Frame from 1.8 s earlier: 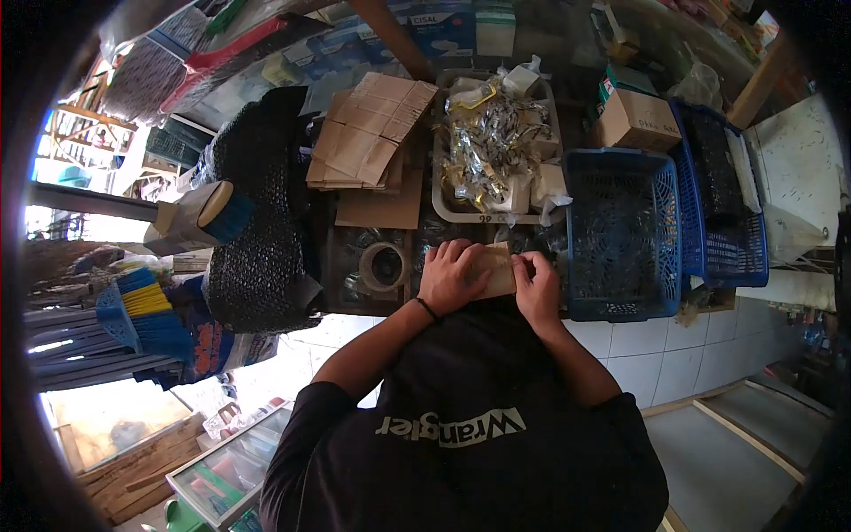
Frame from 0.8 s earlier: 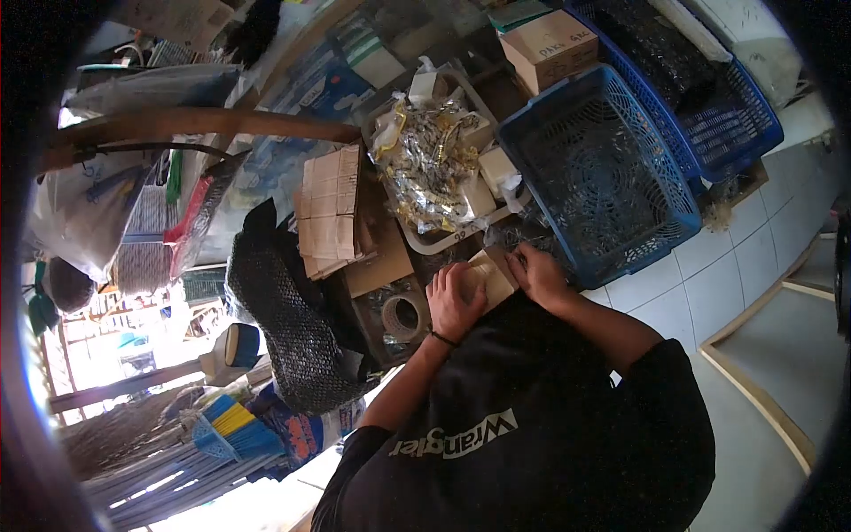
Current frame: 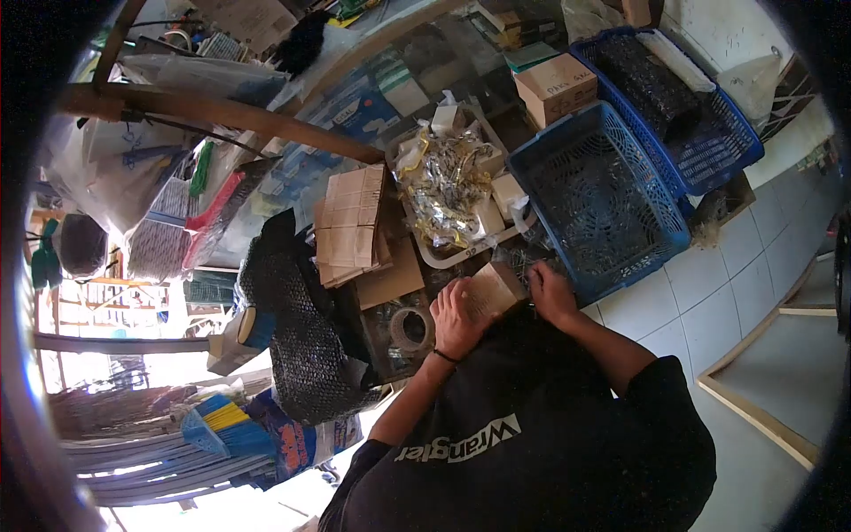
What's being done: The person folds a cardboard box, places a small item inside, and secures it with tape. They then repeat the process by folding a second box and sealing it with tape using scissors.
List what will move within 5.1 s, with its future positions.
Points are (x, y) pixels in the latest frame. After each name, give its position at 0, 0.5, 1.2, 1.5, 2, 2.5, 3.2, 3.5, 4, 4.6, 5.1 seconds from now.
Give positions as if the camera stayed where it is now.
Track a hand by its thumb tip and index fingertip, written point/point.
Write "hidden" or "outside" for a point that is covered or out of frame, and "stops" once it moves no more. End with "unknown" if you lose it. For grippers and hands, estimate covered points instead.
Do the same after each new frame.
small folded cardboard box: (492, 291) (490, 298) (458, 310) (440, 341) (468, 327) (491, 293) (476, 297) stops
left hand: (494, 313)/(466, 278) (496, 325)/(467, 286) (464, 337)/(430, 301) (430, 350)/(429, 318) (431, 340)/(442, 308) (457, 299)/(470, 293) (456, 338)/(458, 341) (468, 340)/(463, 340) (458, 387)/(422, 365) (456, 380)/(429, 362) (458, 377)/(432, 360)
right hand: (529, 274)/(532, 272) (527, 287)/(527, 278) (517, 284)/(518, 273) (476, 323)/(483, 282) (515, 303)/(516, 306) (542, 280)/(534, 290) (548, 319)/(549, 316) (547, 320)/(548, 317) (556, 346)/(542, 316) (548, 350)/(539, 317) (558, 342)/(540, 316)

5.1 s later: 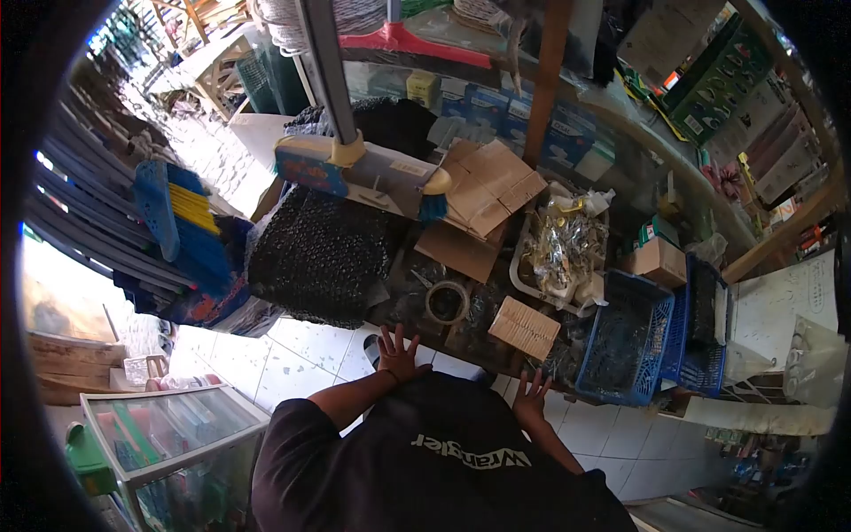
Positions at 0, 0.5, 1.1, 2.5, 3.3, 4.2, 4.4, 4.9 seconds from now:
roll of clear packing tape: (447, 302) (447, 302) (464, 333) (542, 404) (483, 356) (449, 324) stops
left hand: (431, 367)/(416, 336) (425, 375)/(419, 334) (430, 356)/(425, 336) (561, 391)/(561, 381) (490, 341)/(503, 332) (444, 297)/(458, 292) (437, 291)/(449, 288) (430, 278)/(443, 278)
right hand: (513, 399)/(523, 373) (434, 338)/(439, 320) (467, 339)/(469, 342) (547, 406)/(539, 398) (474, 378)/(462, 364) (435, 344)/(433, 342) (429, 343)/(428, 342) (430, 353)/(431, 348)

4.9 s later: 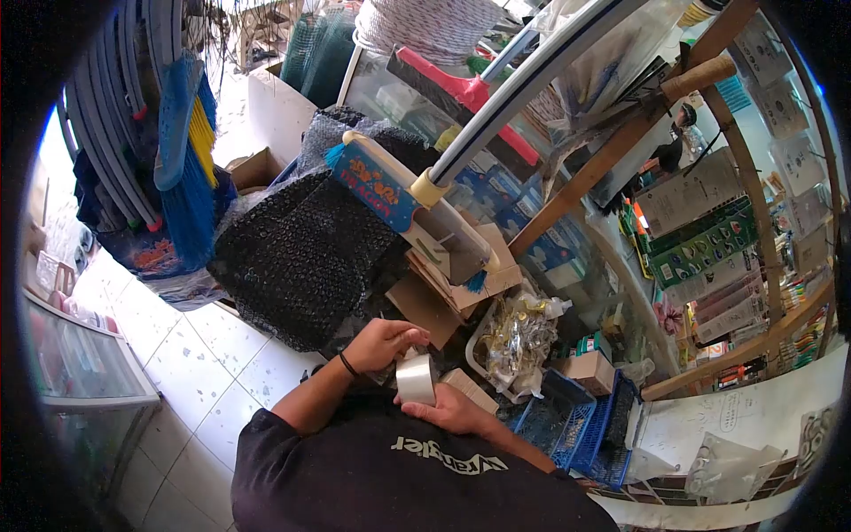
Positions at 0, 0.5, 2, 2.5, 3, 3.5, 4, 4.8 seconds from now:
roll of clear packing tape: (416, 380) (410, 399) (403, 402) (436, 446) (491, 486) (513, 501) (540, 501) (500, 458)
black-handled scissors: hidden hidden (400, 331) (478, 395) (518, 438) (533, 451) (557, 455) (530, 426)
left hand: (419, 335)/(427, 338) (405, 351)/(409, 357) (393, 354)/(384, 366) (450, 408)/(433, 404) (515, 457)/(501, 448) (532, 477)/(521, 468) (561, 482)/(548, 473) (517, 423)/(508, 423)
right hand: (405, 408)/(399, 402) (461, 387)/(450, 383) (399, 353)/(404, 336) (470, 404)/(475, 381) (509, 459)/(521, 431) (530, 472)/(535, 451) (553, 472)/(559, 454) (514, 443)/(528, 421)

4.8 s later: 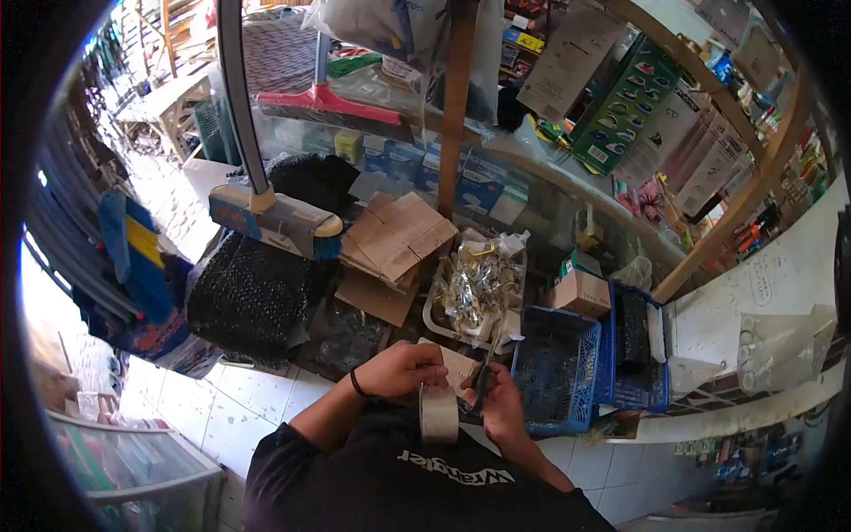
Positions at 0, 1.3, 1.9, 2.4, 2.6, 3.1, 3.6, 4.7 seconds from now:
roll of clear packing tape: (439, 414) (384, 372) (386, 378) (388, 377) (387, 374) (387, 374) (389, 375) (390, 381)
black-handled scissors: (484, 372) (416, 378) (465, 381) (453, 378) (445, 374) (441, 362) (444, 361) (454, 366)
left hand: (444, 371)/(437, 374) (393, 333)/(392, 336) (404, 345)/(399, 345) (407, 340)/(402, 340) (407, 339)/(402, 339) (406, 337)/(402, 338) (409, 337)/(405, 337) (410, 345)/(411, 340)
right hand: (463, 395)/(476, 367) (393, 398)/(411, 371) (467, 418)/(465, 374) (469, 397)/(454, 368) (465, 387)/(452, 361) (462, 387)/(451, 356) (465, 383)/(454, 356) (470, 393)/(463, 362)

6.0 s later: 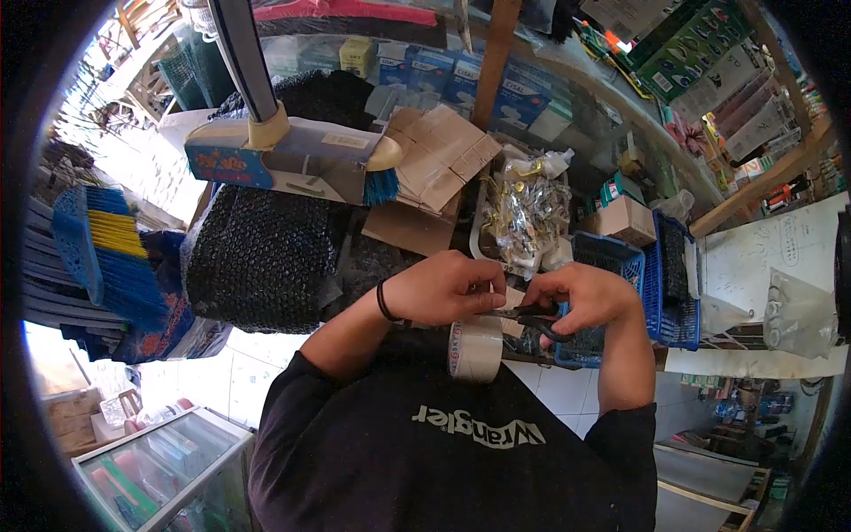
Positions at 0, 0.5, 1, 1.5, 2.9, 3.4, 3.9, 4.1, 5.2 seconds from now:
roll of clear packing tape: (475, 350) (478, 350) (478, 349) (471, 347) (397, 393) (377, 398) (393, 390) (391, 390) (365, 371)
black-handled scissors: (527, 317) (531, 315) (529, 314) (524, 312) (406, 309) (397, 300) hidden hidden hidden
left hand: (496, 304)/(495, 296) (503, 303)/(500, 299) (503, 299)/(499, 296) (497, 293)/(490, 294) (357, 332)/(384, 340) (318, 362)/(351, 352) (338, 348)/(370, 340) (337, 347)/(368, 339) (300, 339)/(334, 330)
right hand: (552, 337)/(528, 308) (557, 332)/(532, 307) (559, 325)/(534, 304) (554, 326)/(532, 304) (413, 327)/(419, 305) (399, 315)/(406, 297) (400, 315)/(407, 296) (393, 311)/(403, 293) (381, 384)/(382, 377)

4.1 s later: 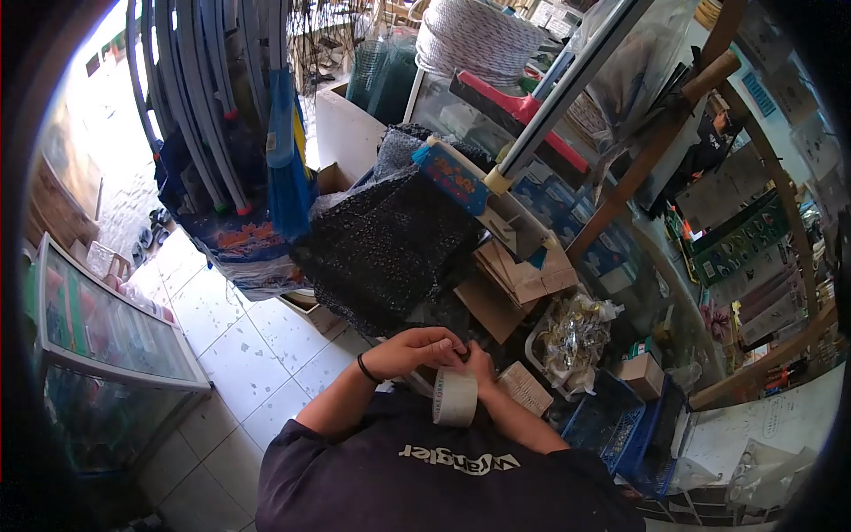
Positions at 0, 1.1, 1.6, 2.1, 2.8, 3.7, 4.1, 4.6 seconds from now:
roll of clear packing tape: (455, 398) (438, 376) (454, 379) (473, 345) stops
strip of clear tape: hidden hidden (410, 359) (393, 369) (511, 374) (579, 443) (578, 441) (569, 419)
left hand: (448, 341)/(462, 352) (425, 321)/(443, 332) (406, 326)/(422, 337) (394, 362)/(400, 372) (508, 395)/(533, 343) (570, 464)/(593, 420) (573, 458)/(591, 423) (559, 432)/(582, 396)
right hand: (450, 358)/(463, 350) (446, 391)/(439, 391) (451, 385)/(446, 381) (458, 365)/(462, 359) (522, 387)/(506, 396) (578, 456)/(572, 457) (580, 448)/(572, 450) (572, 428)/(564, 428)

